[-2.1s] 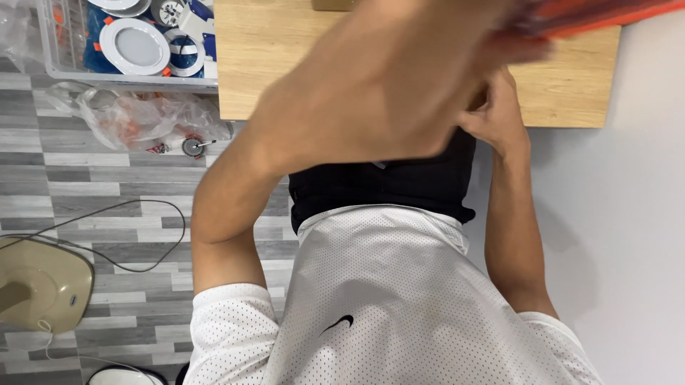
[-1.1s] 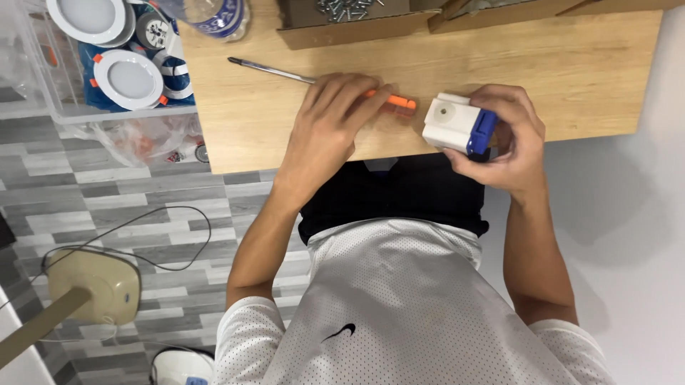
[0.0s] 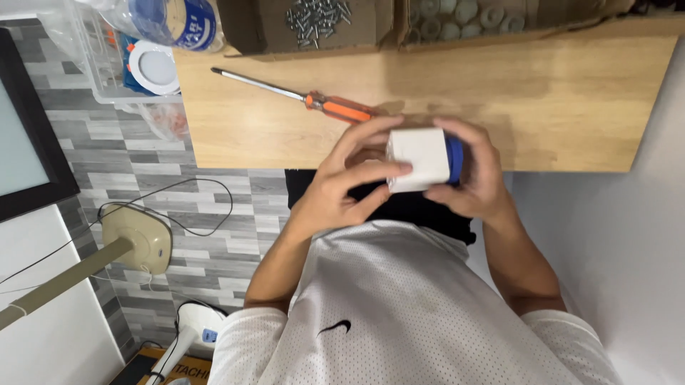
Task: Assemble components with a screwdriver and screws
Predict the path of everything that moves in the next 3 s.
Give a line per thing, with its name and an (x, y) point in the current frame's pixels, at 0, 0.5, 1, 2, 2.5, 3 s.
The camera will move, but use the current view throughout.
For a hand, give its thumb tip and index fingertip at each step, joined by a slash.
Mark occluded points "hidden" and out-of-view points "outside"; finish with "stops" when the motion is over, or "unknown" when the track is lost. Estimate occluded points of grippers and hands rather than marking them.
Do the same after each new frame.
assembled white and blue socket: (424, 159) (409, 177) (419, 172) (405, 181) (336, 177) (150, 56)
left hand: (401, 187)/(411, 167) (399, 217)/(391, 137) (403, 211)/(400, 142) (378, 221)/(383, 124) (333, 204)/(338, 141) (117, 54)/(133, 40)
right hand: (433, 196)/(450, 117) (414, 203)/(419, 182) (421, 197)/(441, 140) (403, 210)/(422, 153) (428, 166)/(443, 140) (478, 101)/(505, 56)

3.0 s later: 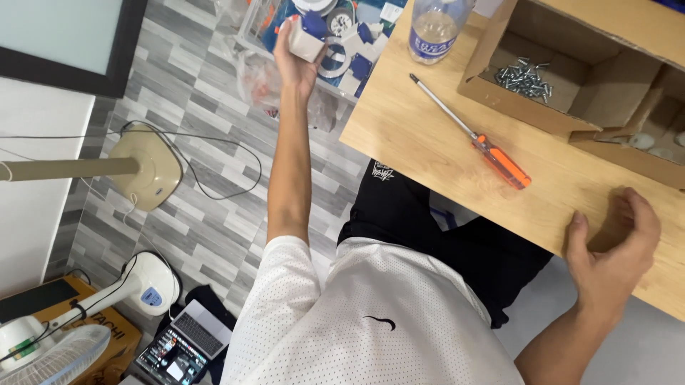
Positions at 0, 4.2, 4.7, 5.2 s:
blue socket cover with black terminal core: hidden (548, 233) (565, 229) (565, 229)
black rubber gasket: hidden hidden (570, 275) (568, 250)
left hand: (289, 23)/(303, 19) (547, 265)/(560, 219) (551, 268)/(558, 270) (555, 244)/(563, 249)
right hand: (583, 215)/(631, 194) outside (566, 258)/(572, 260) (580, 246)/(572, 247)

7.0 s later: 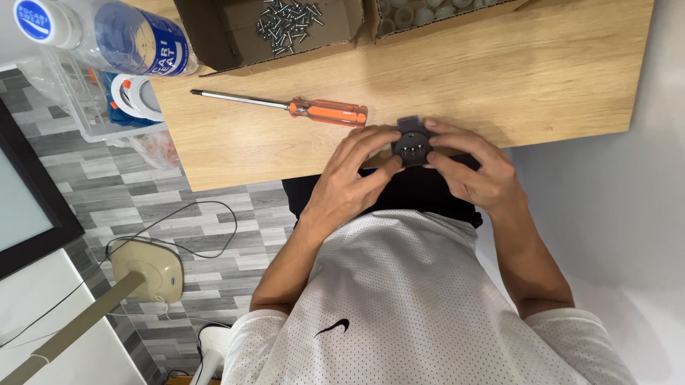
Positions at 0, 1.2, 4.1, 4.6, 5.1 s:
blue socket cover with black terminal core: (412, 144) (403, 152) (353, 178) stops
black rubber gasket: (412, 145) (403, 153) (357, 179) (360, 177) (360, 174)
white plastic socket housing: hidden hidden outside (504, 147) (428, 153)
left hand: (399, 164)/(403, 162) (400, 172)/(387, 162) (366, 211)/(339, 142) (361, 210)/(343, 140) (362, 201)/(331, 149)
right hand: (424, 152)/(420, 155) (437, 140)/(429, 129) outside (509, 188)/(507, 90) (394, 179)/(419, 121)

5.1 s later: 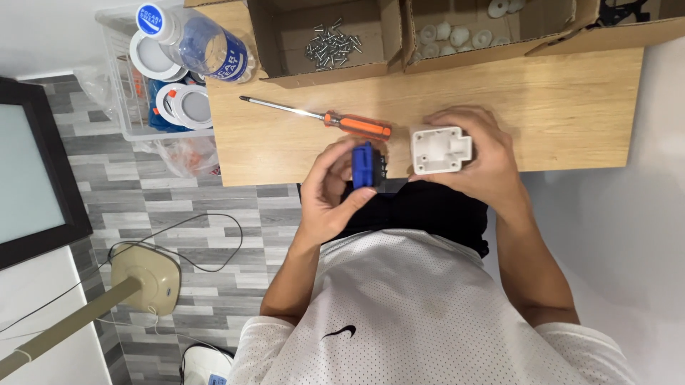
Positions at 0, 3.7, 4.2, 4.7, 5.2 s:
blue socket cover with black terminal core: (367, 166) (428, 141) (422, 162) (414, 171) (414, 180)
white plastic socket housing: (440, 151) (427, 147) (432, 145) (428, 149) (424, 152)
small white rubber grommet: hidden (488, 46) (460, 168) (444, 167) (440, 172)
left hand: (375, 193)/(351, 140) (439, 167)/(424, 126) (425, 186)/(416, 148) (421, 193)/(407, 161) (416, 194)/(406, 177)
right hand: (406, 175)/(434, 120) (495, 57)/(513, 53) (455, 177)/(459, 159) (445, 171)/(447, 163) (438, 171)/(441, 164)

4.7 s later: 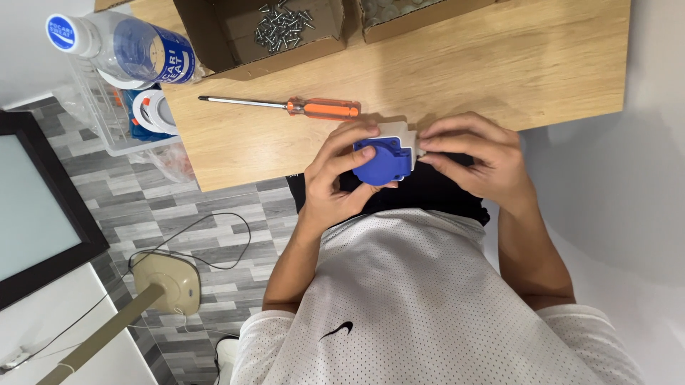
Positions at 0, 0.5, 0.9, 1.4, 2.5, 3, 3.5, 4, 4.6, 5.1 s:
orange-handled screwdriver: (288, 106) (288, 106) (288, 106) (288, 106) (385, 71) (338, 2) (371, 2) (503, 71) (500, 84) (485, 102)
blue socket cover with black terminal core: (382, 161) (382, 171) (393, 188) (395, 195) (350, 161) (367, 132) (367, 127) (352, 130) stops
white plastic socket housing: (394, 136) (389, 140) (385, 153) (379, 165) (348, 143) (365, 140) (365, 137) (349, 136) stops
small silver screw: hidden hidden hidden hidden hidden (259, 6) (255, 4) (317, 99) (307, 125) (313, 133)
left hand: (398, 179)/(376, 150) (391, 183)/(376, 168) (391, 196)/(388, 199) (386, 211)/(402, 222) (377, 180)/(338, 156) (389, 152)/(358, 129) (393, 151)/(359, 121) (314, 126)/(277, 94) (312, 132)/(301, 123) (318, 132)/(313, 129)
right hand: (423, 153)/(423, 144) (416, 153)/(418, 145) (421, 144)/(419, 147) (411, 122)/(419, 163) (504, 74)/(528, 40) outside outside (656, 47)/(589, 24) (650, 65)/(585, 38) (622, 104)/(566, 53)

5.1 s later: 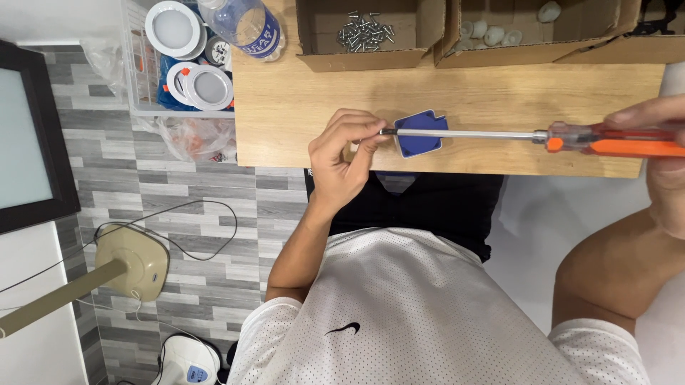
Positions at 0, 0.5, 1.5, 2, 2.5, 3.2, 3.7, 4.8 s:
orange-handled screwdriver: (546, 137) (571, 109) (513, 107) (516, 98) (504, 113) (505, 97) (498, 96) (501, 101)
white plastic socket housing: (415, 140) (421, 145) (432, 149) stops
small silver screw: (378, 132) (421, 128) (454, 123) (450, 122) (446, 121) (451, 122) (445, 121) hidden
left hand: (384, 131)/(383, 127) (450, 155)/(434, 107) (458, 162)/(443, 118) (455, 159)/(437, 120) (452, 158)/(442, 118) stops
right hand: (666, 161)/(612, 115) (677, 190)/(653, 62) (523, 110)/(541, 32) (429, 127)/(580, 85) (550, 109)/(533, 46) (503, 136)/(518, 63) (475, 109)/(522, 46) (444, 116)/(550, 64)

